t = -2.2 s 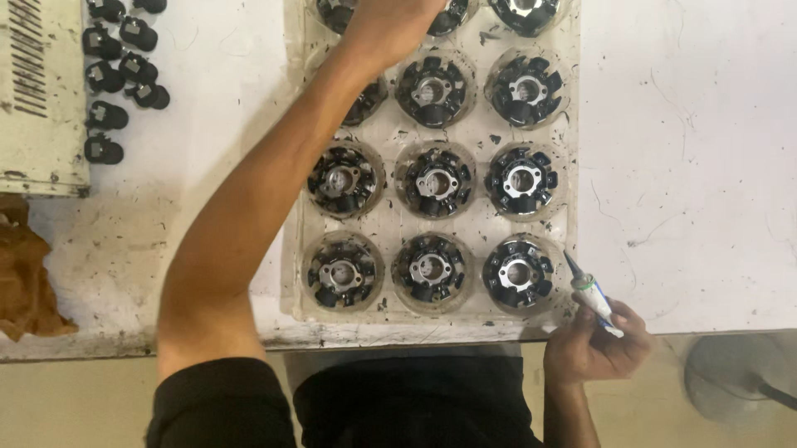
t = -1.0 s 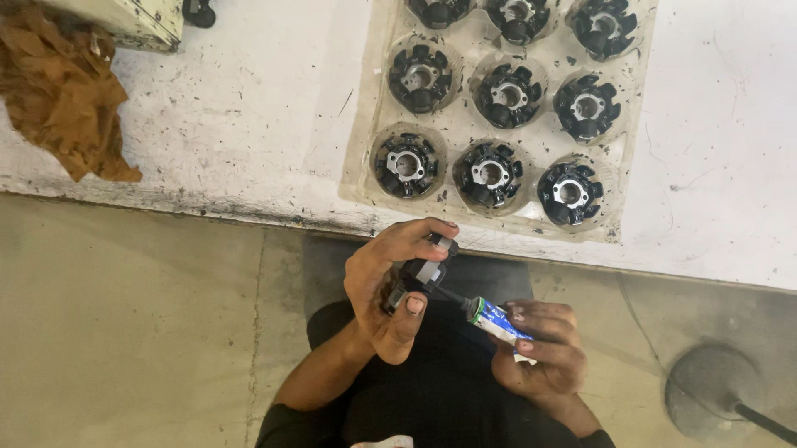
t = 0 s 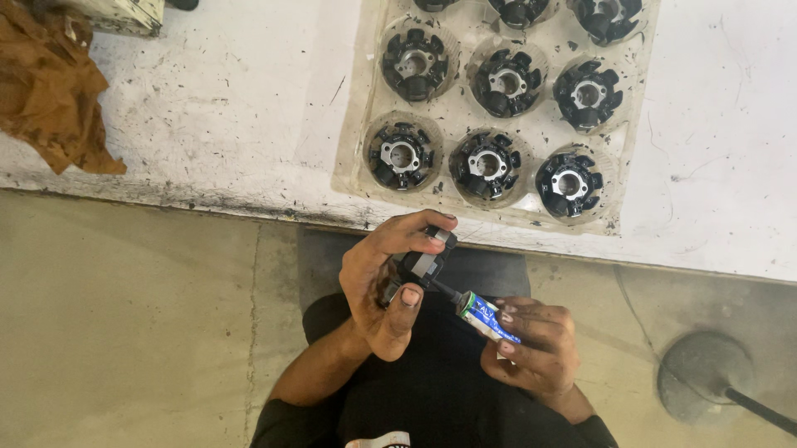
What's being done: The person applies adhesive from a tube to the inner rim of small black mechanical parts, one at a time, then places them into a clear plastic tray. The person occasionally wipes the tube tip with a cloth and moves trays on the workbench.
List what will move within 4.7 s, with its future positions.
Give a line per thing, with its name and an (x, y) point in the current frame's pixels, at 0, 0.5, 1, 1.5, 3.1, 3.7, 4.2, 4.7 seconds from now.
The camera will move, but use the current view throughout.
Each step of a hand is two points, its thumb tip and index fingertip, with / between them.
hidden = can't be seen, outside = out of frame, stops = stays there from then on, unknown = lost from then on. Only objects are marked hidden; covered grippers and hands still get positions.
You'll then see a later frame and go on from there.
blue and white adhesive tube: (484, 317) (485, 318) (492, 306) (492, 303) (643, 207) (646, 210) (645, 213) (653, 213)
round black stator with metal hub: (416, 263) (405, 259) (411, 252) (413, 246) hidden hidden hidden hidden
round black stator with metal hub: hidden hidden hidden hidden hidden hidden outside (547, 197)
left hand: (417, 286)/(433, 240) (356, 261)/(392, 224) (368, 241)/(402, 203) (372, 234)/(408, 201) unknown
right hand: (485, 335)/(502, 341) (488, 330)/(507, 339) (486, 315)/(518, 326) (488, 314)/(517, 323) (639, 211)/(663, 226) (643, 213)/(668, 228) (642, 223)/(668, 233) (645, 222)/(673, 234)

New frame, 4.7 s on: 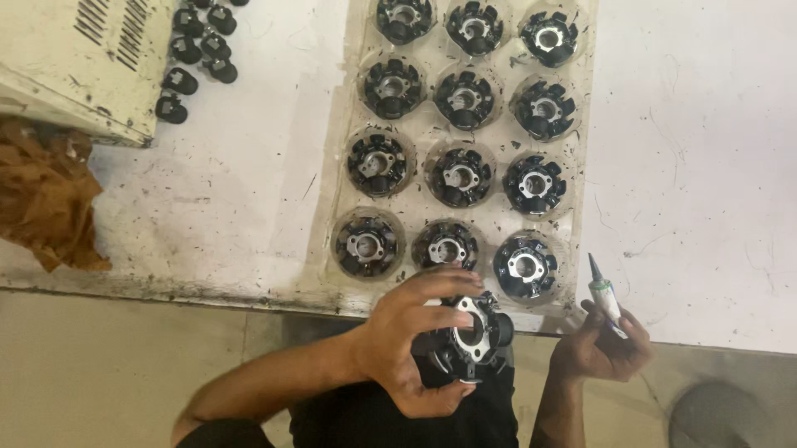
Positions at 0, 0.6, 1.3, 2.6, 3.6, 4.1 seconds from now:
blue and white adhesive tube: (605, 300) (510, 362) outside (448, 447) (449, 436) (444, 427)
round black stator with metal hub: (468, 333) (366, 348) (369, 415) (375, 400) (373, 368) (376, 357)
left hand: (469, 381)/(457, 308) (320, 369)/(359, 316) outside/(379, 403) (338, 434)/(370, 378) (324, 368)/(363, 335) (328, 350)/(369, 328)
right hand: (599, 308)/(624, 322) (515, 382)/(542, 375) outside outside (450, 434)/outside (452, 427)/outside

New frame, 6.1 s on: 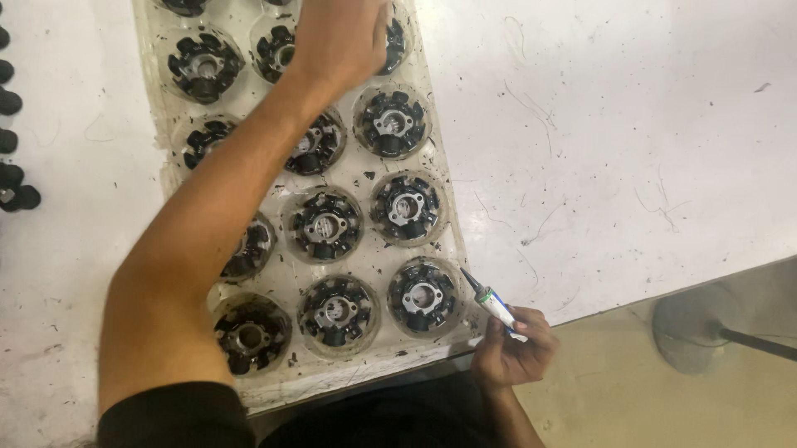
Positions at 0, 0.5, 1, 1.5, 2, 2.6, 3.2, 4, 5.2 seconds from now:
blue and white adhesive tube: (496, 307) (491, 303) (437, 394) outside outside outside outside stops
round black stator with metal hub: hidden outside outside outside outside outside outside (381, 21) (440, 54)
clear plastic tray of stators: (311, 139) (311, 139) (311, 139) (311, 139) (311, 139) (311, 139) (311, 139) (264, 151) (255, 191)
right hand: (497, 316)/(522, 324) (496, 318)/(518, 323) (446, 409)/(469, 406) outside (440, 374)/(452, 380) (522, 323)/(538, 324) (435, 332)/(456, 276) (362, 220)/(366, 205) outside

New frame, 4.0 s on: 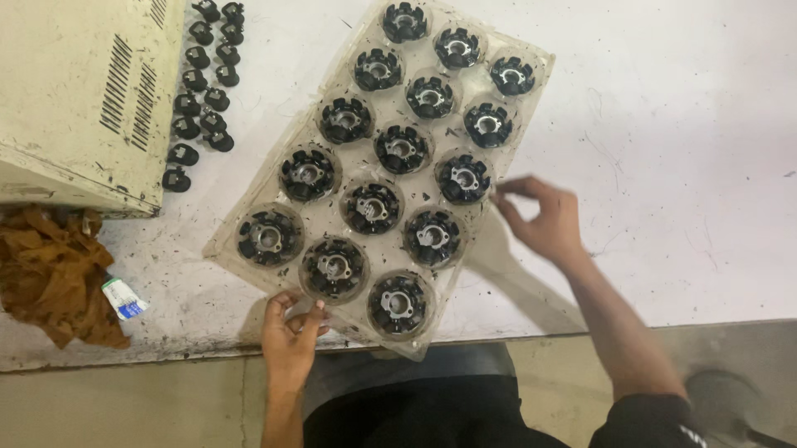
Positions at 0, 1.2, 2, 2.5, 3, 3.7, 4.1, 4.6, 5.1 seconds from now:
round black stator with metal hub: (457, 49) (503, 46) outside hidden hidden hidden hidden hidden hidden
round black stator with metal hub: (512, 75) (561, 94) outside hidden hidden hidden hidden hidden outside
clear plastic tray of stators: (401, 149) (400, 165) (69, 228) hidden hidden hidden hidden hidden hidden
left hand: (317, 307)/(301, 295) (242, 281)/(212, 256) unknown
right hand: (496, 197)/(499, 187) outside unknown

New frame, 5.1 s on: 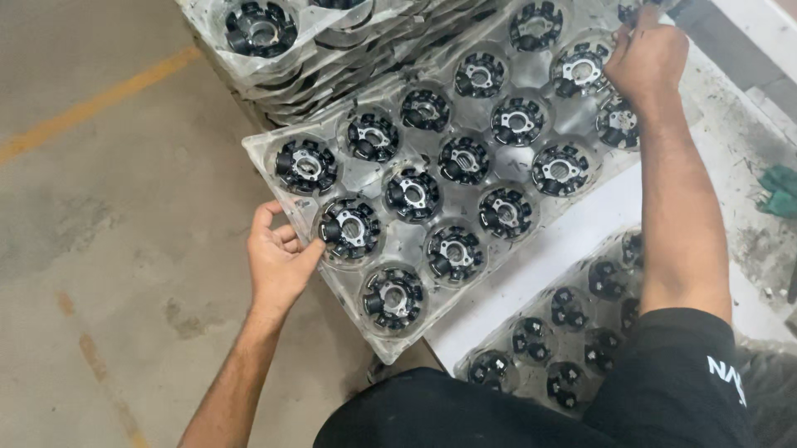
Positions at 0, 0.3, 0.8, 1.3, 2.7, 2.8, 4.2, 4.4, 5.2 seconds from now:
round black stator with metal hub: (582, 70) (563, 53) (554, 61) (544, 61) (544, 61) (544, 61) hidden hidden hidden
round black stator with metal hub: (619, 122) (601, 99) (593, 109) (582, 108) (582, 108) (582, 108) hidden hidden hidden
clear plastic tray of stators: (464, 161) (459, 131) (457, 127) (444, 125) (444, 125) (444, 125) hidden hidden hidden
left hand: (317, 240)/(293, 206) (316, 214)/(294, 184) (311, 216)/(306, 196) (311, 215)/(307, 205) (339, 408)/(362, 410) (358, 430)/(378, 432) outside outside outside
right hand: (627, 40)/(636, 31) (602, 31)/(609, 23) (599, 64)/(608, 59) (558, 151)/(568, 162) outside outside unknown

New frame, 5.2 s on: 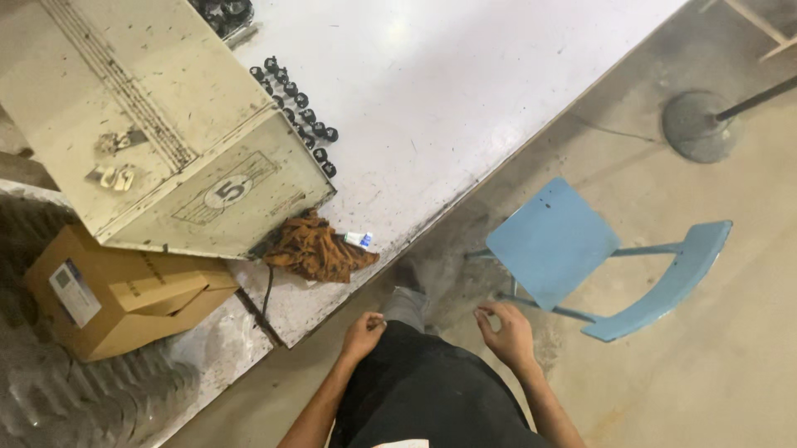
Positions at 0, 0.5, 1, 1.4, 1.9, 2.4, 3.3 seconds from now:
left hand: (391, 316)/(386, 309) (436, 202)/(434, 193) (430, 178)/(427, 166) (443, 170)/(432, 159) (444, 178)/(430, 169) (441, 170)/(429, 163) (462, 166)/(453, 164)
right hand: (478, 314)/(482, 307) (500, 207)/(501, 200) (510, 92)/(505, 83) (539, 88)/(526, 69) (534, 108)/(524, 88) (533, 91)/(524, 73) (500, 177)/(482, 136)

